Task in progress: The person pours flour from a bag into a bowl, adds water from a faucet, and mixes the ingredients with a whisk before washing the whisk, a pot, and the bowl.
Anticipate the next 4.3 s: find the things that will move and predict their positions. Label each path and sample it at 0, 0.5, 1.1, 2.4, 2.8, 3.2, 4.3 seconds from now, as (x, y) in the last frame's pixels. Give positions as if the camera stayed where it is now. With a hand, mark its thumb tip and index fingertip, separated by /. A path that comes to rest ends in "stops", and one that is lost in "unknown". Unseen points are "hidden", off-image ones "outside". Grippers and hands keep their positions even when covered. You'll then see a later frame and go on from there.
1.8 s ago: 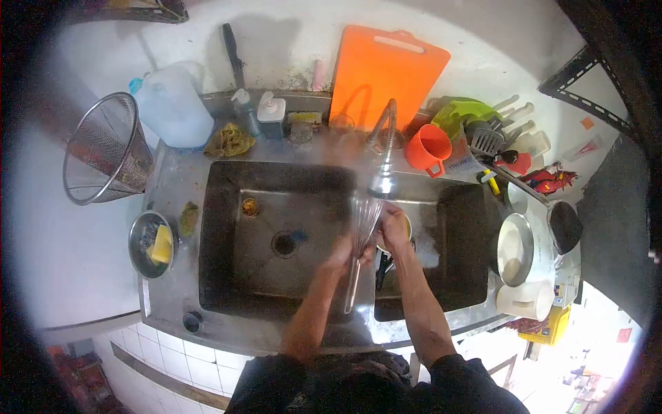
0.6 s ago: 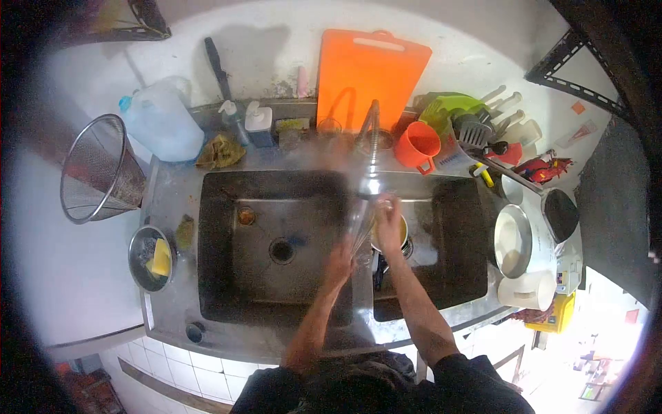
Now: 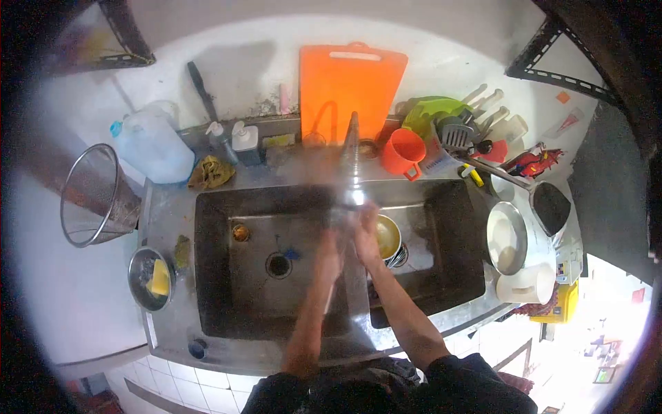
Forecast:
large metal balloon whisk: (341, 234) (346, 230) (410, 215) (453, 116) stops
steel saucepan with black handle: (382, 238) (382, 238) (382, 238) (382, 238) (379, 234) (392, 236) (358, 275)
left hand: (339, 235)/(332, 223) (335, 216)/(340, 220) (354, 235)/(354, 251) (300, 281)/(299, 280) (304, 279)/(304, 279) (307, 278)/(309, 278) (150, 271)/(144, 267)
right hand: (354, 210)/(361, 198) (348, 204)/(359, 196) (435, 189)/(455, 173) (411, 228)/(416, 228) (367, 273)/(372, 272) (402, 269)/(406, 272) (375, 329)/(379, 334)

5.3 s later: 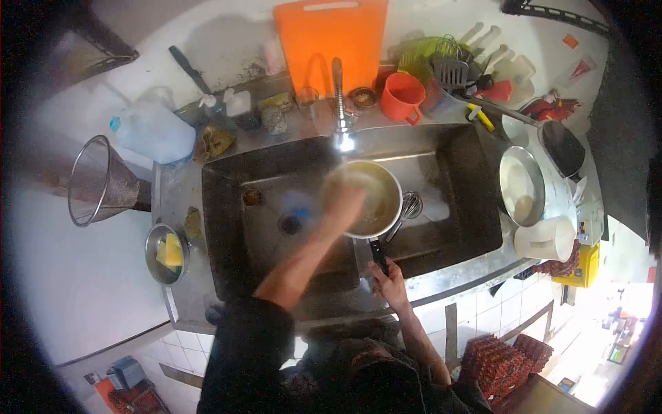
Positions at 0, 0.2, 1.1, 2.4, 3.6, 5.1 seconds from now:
steel wool scrubber: hidden hidden (374, 209) (360, 211) (373, 219) (354, 220)
left hand: (354, 197)/(360, 187) (350, 201)/(349, 186) (363, 203)/(360, 185) (348, 231)/(346, 232) (347, 228)/(339, 227) (351, 227)/(338, 219)
right hand: (373, 261)/(377, 268) (373, 260)/(377, 267) (370, 258)/(371, 264) (358, 212)/(353, 202) (366, 221)/(365, 207) (355, 217)/(353, 214)

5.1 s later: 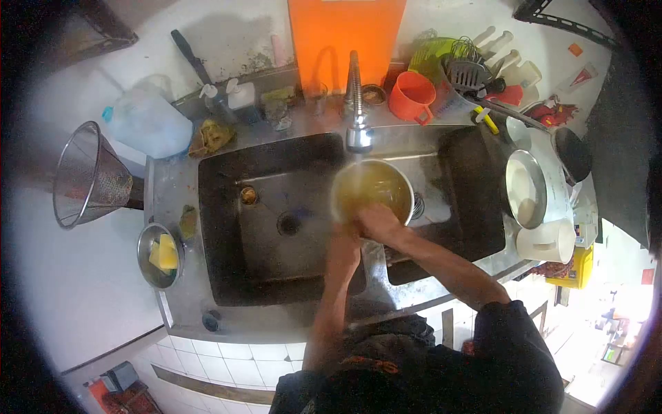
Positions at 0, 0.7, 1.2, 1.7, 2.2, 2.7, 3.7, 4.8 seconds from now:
steel wool scrubber: (361, 221) (381, 226) (396, 201) (379, 222) (382, 210) (369, 224) (350, 192) (391, 193)
left hand: (360, 229)/(346, 220) (348, 217)/(333, 208) (354, 213)/(336, 198) (351, 212)/(336, 201) (352, 216)/(335, 204) stops
right hand: (363, 218)/(361, 215) (381, 231)/(384, 223) (392, 201)/(394, 195) (385, 225)/(383, 219) (376, 207)/(377, 205) (376, 207)/(373, 197) (357, 196)/(355, 192) (384, 194)/(380, 185)

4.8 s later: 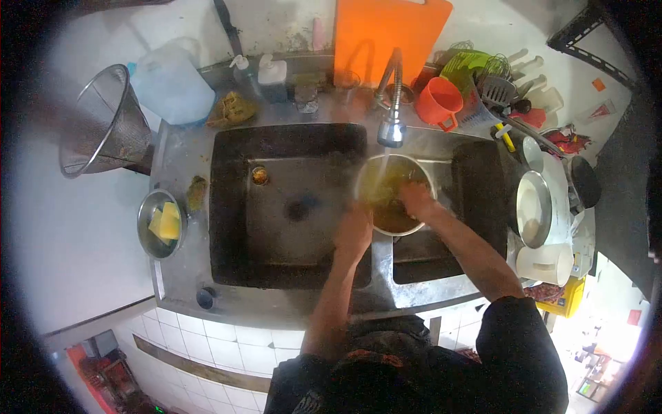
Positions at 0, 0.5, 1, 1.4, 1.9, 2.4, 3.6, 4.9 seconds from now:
steel saucepan with black handle: (394, 194) (396, 194) (397, 197) (399, 197) (401, 195) (397, 193) (400, 203) (375, 205)
steel wool scrubber: (408, 193) (401, 209) (392, 216) (400, 219) (400, 168) (402, 161) (426, 214) (355, 210)
left hand: (372, 209)/(358, 196) (370, 213)/(362, 204) (366, 212)/(362, 211) (375, 209)/(356, 197) (378, 212)/(364, 196) (373, 207)/(354, 200) (376, 218)/(359, 202) (358, 238)/(356, 242)
right hand: (402, 192)/(398, 183) (397, 205)/(396, 196) (388, 211)/(383, 200) (403, 219)/(398, 207) (397, 179)/(390, 155) (393, 168)/(397, 150) (432, 205)/(441, 205) (356, 211)/(349, 198)

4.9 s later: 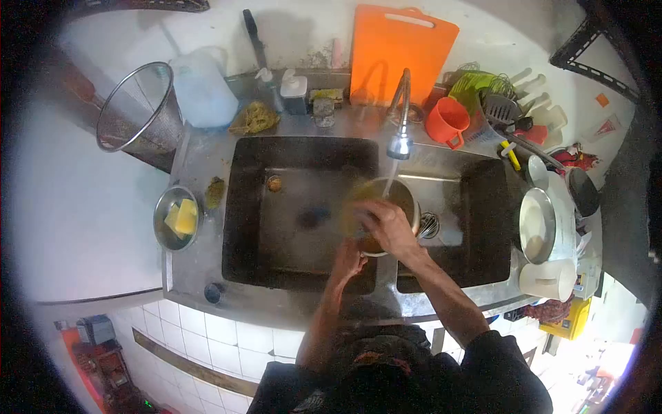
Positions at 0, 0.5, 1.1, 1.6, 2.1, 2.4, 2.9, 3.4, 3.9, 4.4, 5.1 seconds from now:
steel saucepan with black handle: (383, 215) (386, 220) (393, 200) (399, 194) (398, 186) (398, 188) (400, 190) (406, 191) (394, 194) (404, 199) (401, 202)
steel wool scrubber: (363, 215) (384, 207) (403, 199) (406, 188) (397, 202) (399, 196) (385, 221) (407, 170) (386, 208) (394, 176) (402, 201)
left hand: (365, 245)/(363, 249) (367, 258)/(375, 272) (386, 227)/(368, 213) (384, 220)/(377, 210) (386, 205)/(375, 197) (383, 212)/(373, 206) (377, 218)/(377, 215) (384, 217)/(381, 207) (365, 208)/(367, 210) (375, 215)/(364, 205) (370, 215)/(362, 212)
right hand: (363, 216)/(358, 204) (316, 228)/(305, 213) (417, 194)/(421, 179) (407, 190)/(404, 183) (407, 203)/(408, 200) (408, 203)/(409, 199) (390, 215)/(391, 213) (388, 171)/(395, 162) (385, 206)/(384, 193) (382, 172)/(382, 167) (405, 204)/(405, 189)

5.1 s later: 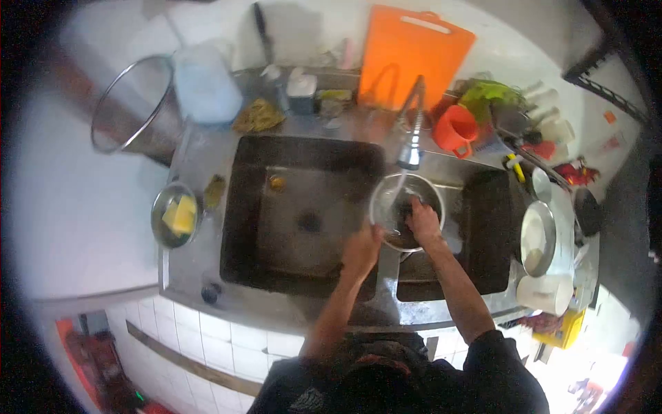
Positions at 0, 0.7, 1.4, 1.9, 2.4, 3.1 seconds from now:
steel saucepan with black handle: (407, 211) (358, 207) (380, 204) (311, 221) (261, 247) (182, 284)
steel wool scrubber: (407, 209) (407, 226) (419, 249) (410, 253) (404, 256) (403, 255)
left hand: (375, 224)/(366, 219) (345, 228)/(353, 238) (365, 229)/(370, 234) (311, 250)/(295, 221) (276, 282)/(239, 263) (215, 303)/(187, 314)
right hand: (410, 212)/(410, 198) (412, 223)/(410, 213) (423, 245)/(422, 236) (414, 254)/(412, 242) (409, 253)/(408, 241) (406, 253)/(406, 244)

